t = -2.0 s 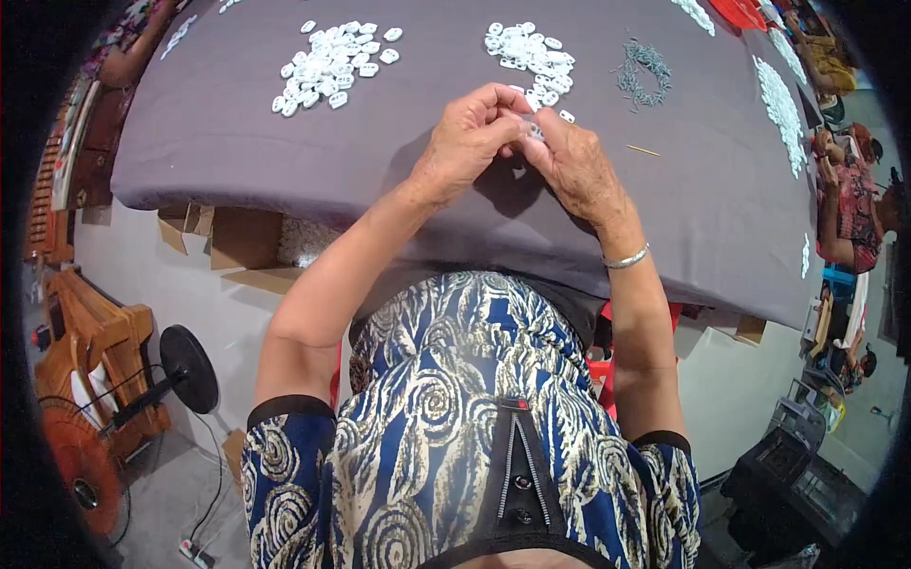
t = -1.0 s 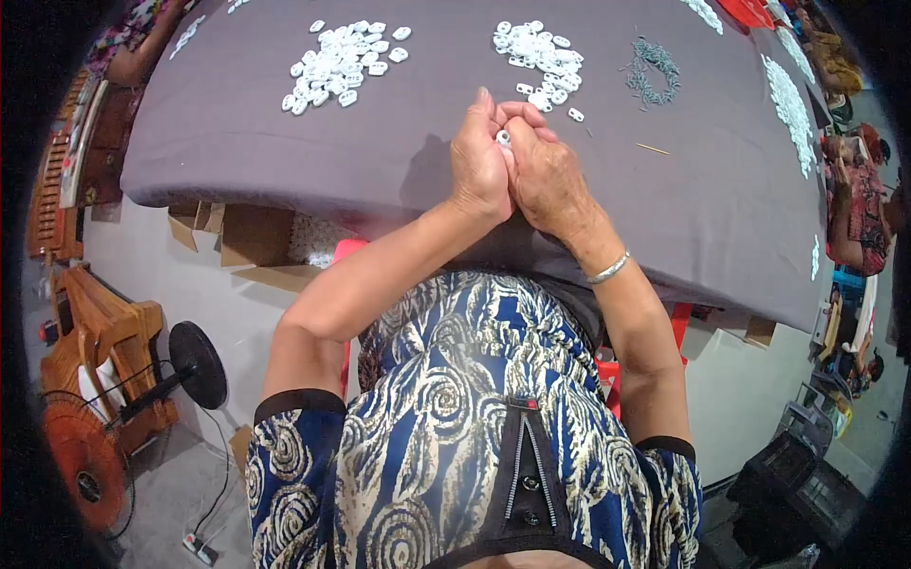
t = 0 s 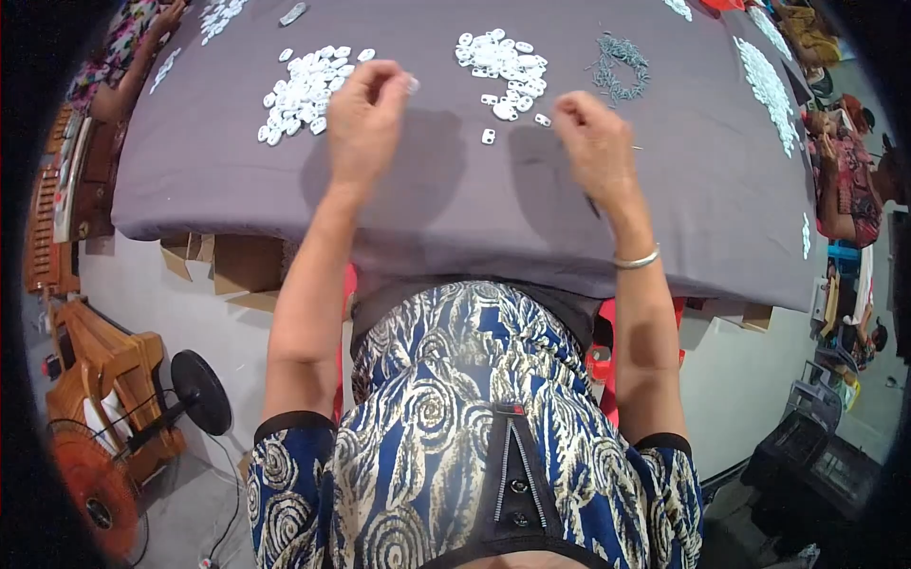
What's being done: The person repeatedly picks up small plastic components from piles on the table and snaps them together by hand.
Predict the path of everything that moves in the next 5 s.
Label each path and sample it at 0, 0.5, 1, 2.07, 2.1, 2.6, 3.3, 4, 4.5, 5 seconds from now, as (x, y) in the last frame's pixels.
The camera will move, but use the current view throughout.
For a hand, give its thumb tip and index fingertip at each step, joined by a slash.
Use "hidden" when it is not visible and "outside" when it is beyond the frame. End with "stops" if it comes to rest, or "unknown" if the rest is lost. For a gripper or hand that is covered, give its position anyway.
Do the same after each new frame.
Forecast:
small white two-hole plastic insert: (542, 121) (541, 119) (543, 114) (506, 127) (507, 126) (511, 125) (501, 137) (503, 129) (498, 136) (493, 129)
left hand: (404, 77)/(402, 75) (417, 84)/(414, 74) (494, 129)/(493, 120) (495, 125)/(494, 110) (496, 124)/(495, 113) (501, 128)/(507, 122) (446, 93)/(450, 90) (494, 136)/(495, 118) stops
right hand: (554, 115)/(558, 113) (554, 120)/(557, 112) (545, 117)/(547, 103) (515, 125)/(512, 128) (514, 126)/(514, 129) (517, 130)/(520, 126) (531, 124)/(530, 124) (517, 131)/(518, 127) (507, 132)/(508, 138) (501, 133)/(505, 141)

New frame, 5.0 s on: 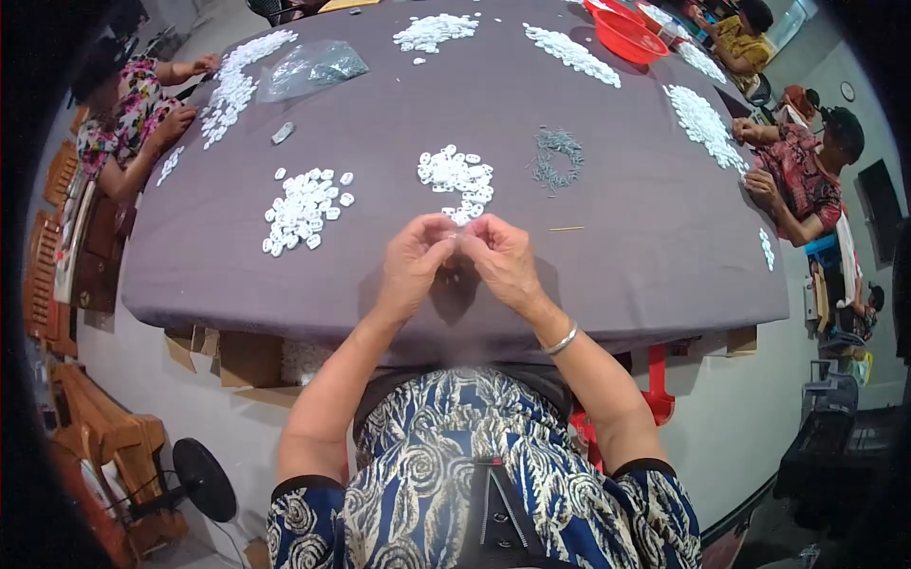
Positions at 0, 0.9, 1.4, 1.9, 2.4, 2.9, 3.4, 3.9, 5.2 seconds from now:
small white two-hole plastic insert: (455, 235) (441, 226) (468, 239) (475, 246) (476, 248) (469, 246) (475, 244) (473, 244) (432, 217)
left hand: (454, 242)/(456, 225) (439, 227)/(436, 211) (464, 240)/(460, 224) (470, 248)/(465, 226) (471, 251)/(467, 225) (472, 251)/(464, 225) (471, 247)/(461, 224) (468, 244)/(461, 223) (431, 218)/(418, 201)
right hand: (461, 237)/(466, 243) (516, 228)/(521, 223) (482, 230)/(484, 230) (472, 227)/(469, 231) (471, 230)/(470, 236) (470, 237)/(480, 242) (491, 211)/(487, 222) (488, 215)/(486, 224) (476, 224)/(479, 218)

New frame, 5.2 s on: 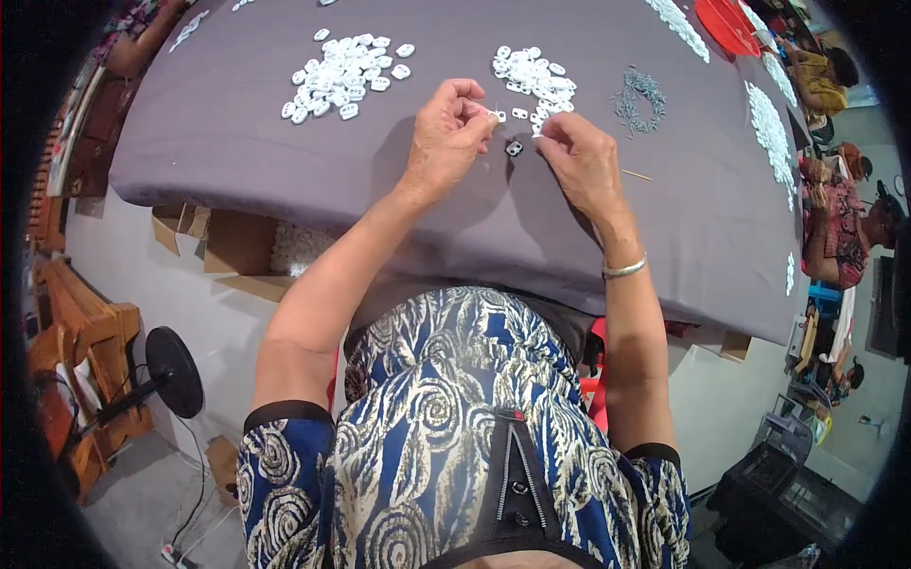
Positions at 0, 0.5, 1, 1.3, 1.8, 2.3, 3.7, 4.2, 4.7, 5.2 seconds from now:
small white two-hole plastic insert: (498, 117) (500, 119) (501, 120) (506, 125) (531, 157) (532, 162) hidden hidden hidden hidden
small white two-hole plastic insert: (537, 135) (575, 156) hidden hidden hidden hidden hidden hidden (583, 163) (583, 163)
left hand: (497, 117)/(485, 95) (498, 119)/(489, 101) (498, 119)/(489, 101) (504, 124)/(495, 105) (525, 155)/(523, 120) (525, 158)/(525, 121) (527, 153)/(526, 122) (530, 153)/(531, 119) (525, 147)/(536, 124) (531, 145)/(549, 157)
right hand: (544, 139)/(549, 134) (584, 144)/(585, 140) (542, 151)/(535, 134) (546, 151)/(544, 141) (551, 129)/(538, 126) (544, 135)/(534, 134) (532, 164)/(534, 142) (527, 172)/(533, 141) (516, 167)/(529, 160) (505, 184)/(503, 175)

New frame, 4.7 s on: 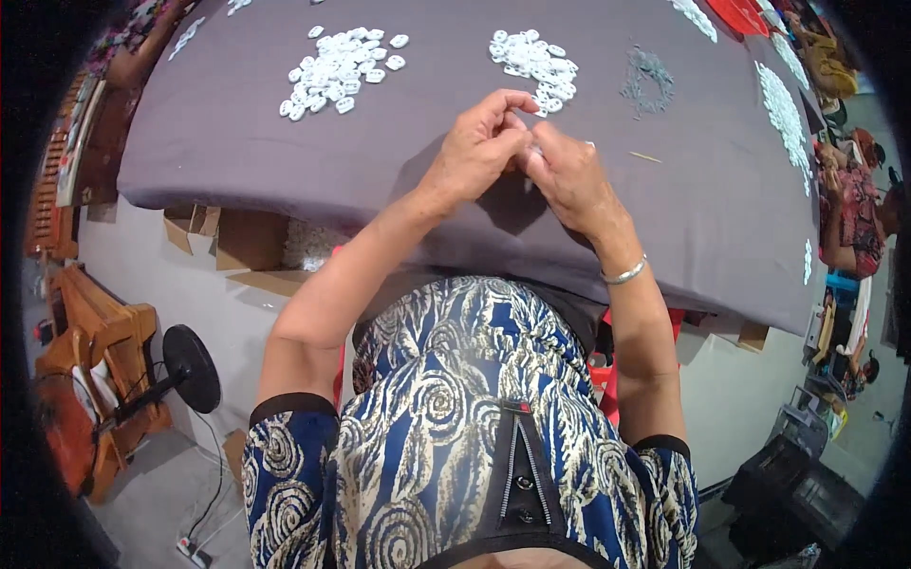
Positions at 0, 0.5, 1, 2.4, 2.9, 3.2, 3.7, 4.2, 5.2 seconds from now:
white oval plastic buckle shell: (531, 147) hidden hidden (550, 145) (538, 131) (535, 128) (533, 131) (529, 126) (526, 120)
left hand: (530, 133)/(540, 109) (534, 131)/(554, 142) (532, 116)/(543, 140) (541, 138)/(543, 123) (526, 128)/(525, 110) (522, 126)/(523, 109) (529, 128)/(531, 119) (522, 119)/(523, 115) (517, 114)/(518, 108)
right hand: (521, 154)/(535, 147) (511, 172)/(509, 162) (511, 163)/(506, 147) (530, 153)/(555, 141) (547, 142)/(546, 144) (546, 136)/(545, 140) (545, 134)/(543, 140) (544, 130)/(538, 131) (523, 133)/(514, 129)

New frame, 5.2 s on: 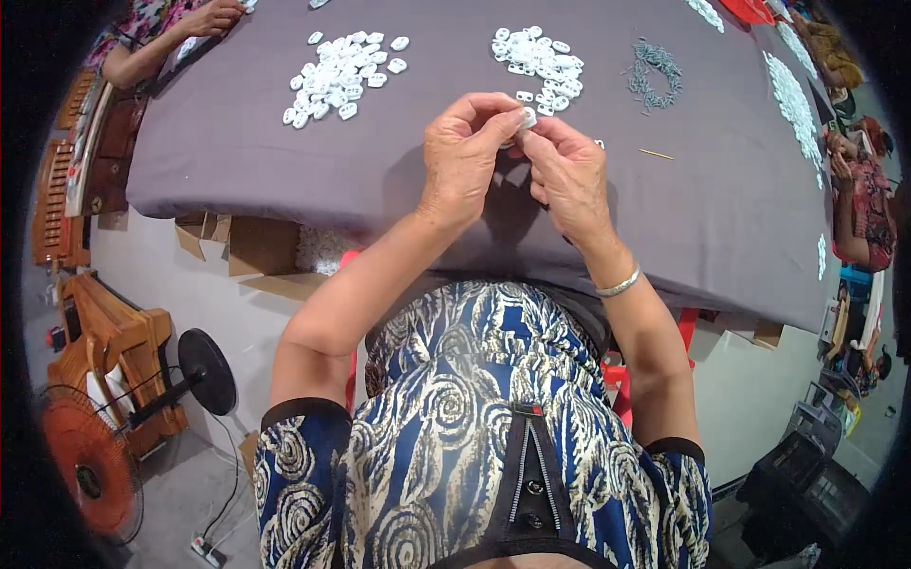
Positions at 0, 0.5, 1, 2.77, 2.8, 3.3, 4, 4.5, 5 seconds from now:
white oval plastic buckle shell: (527, 118) (536, 121) (504, 90) (543, 146) (543, 146) (537, 142) (332, 57) hidden hidden
left hand: (517, 112)/(518, 106) (522, 114)/(525, 109) (503, 93)/(506, 85) (531, 138)/(530, 135) (530, 138)/(529, 134) (524, 133)/(522, 128) (336, 60)/(330, 50) (501, 126)/(503, 115) (525, 139)/(532, 113)
right hand: (524, 132)/(515, 127) (535, 131)/(535, 134) (550, 131)/(547, 130) (523, 164)/(539, 143) (522, 164)/(538, 143) (513, 173)/(535, 129) (580, 114)/(582, 111) (527, 144)/(530, 134) (544, 133)/(545, 137)

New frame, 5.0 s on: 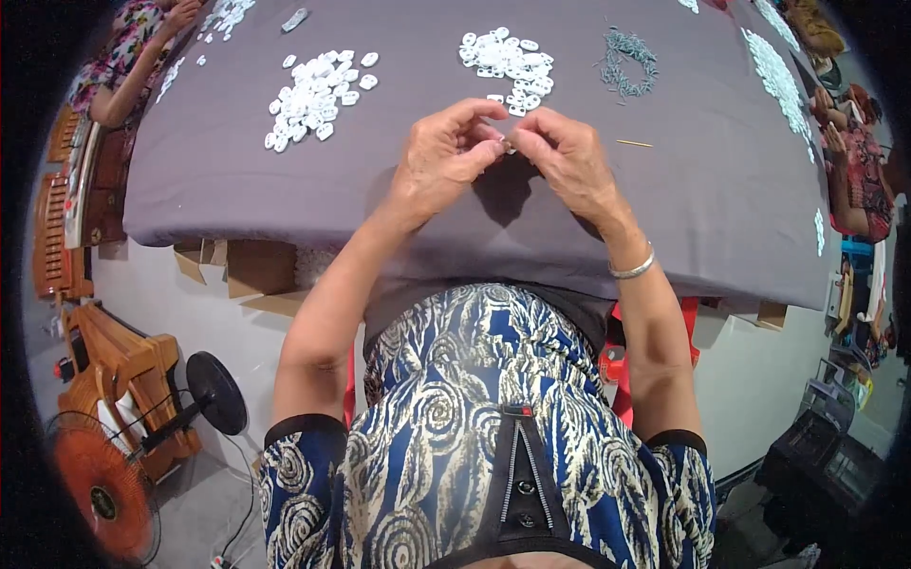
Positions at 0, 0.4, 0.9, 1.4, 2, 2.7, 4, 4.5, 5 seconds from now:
small white two-hole plastic insert: (508, 144) (502, 134) (497, 138) (506, 141) (504, 136) (502, 133) (494, 131) (478, 118) (465, 110)
thin metal spring pin: hidden hidden hidden hidden (531, 121) (502, 121) (500, 121) (483, 106) (469, 99)
left hand: (498, 142)/(504, 115) (499, 132)/(496, 109) (493, 139)/(488, 116) (503, 143)/(496, 118) (504, 137)/(496, 115) (499, 134)/(492, 112) (496, 132)/(485, 114) (477, 119)/(459, 96) (468, 110)/(447, 91)
right hand: (518, 135)/(519, 138) (514, 135)/(512, 138) (524, 136)/(522, 134) (630, 102)/(630, 98) (545, 115)/(544, 112) (508, 111)/(505, 119) (502, 117)/(505, 121) (519, 93)/(515, 85) (501, 107)/(500, 102)

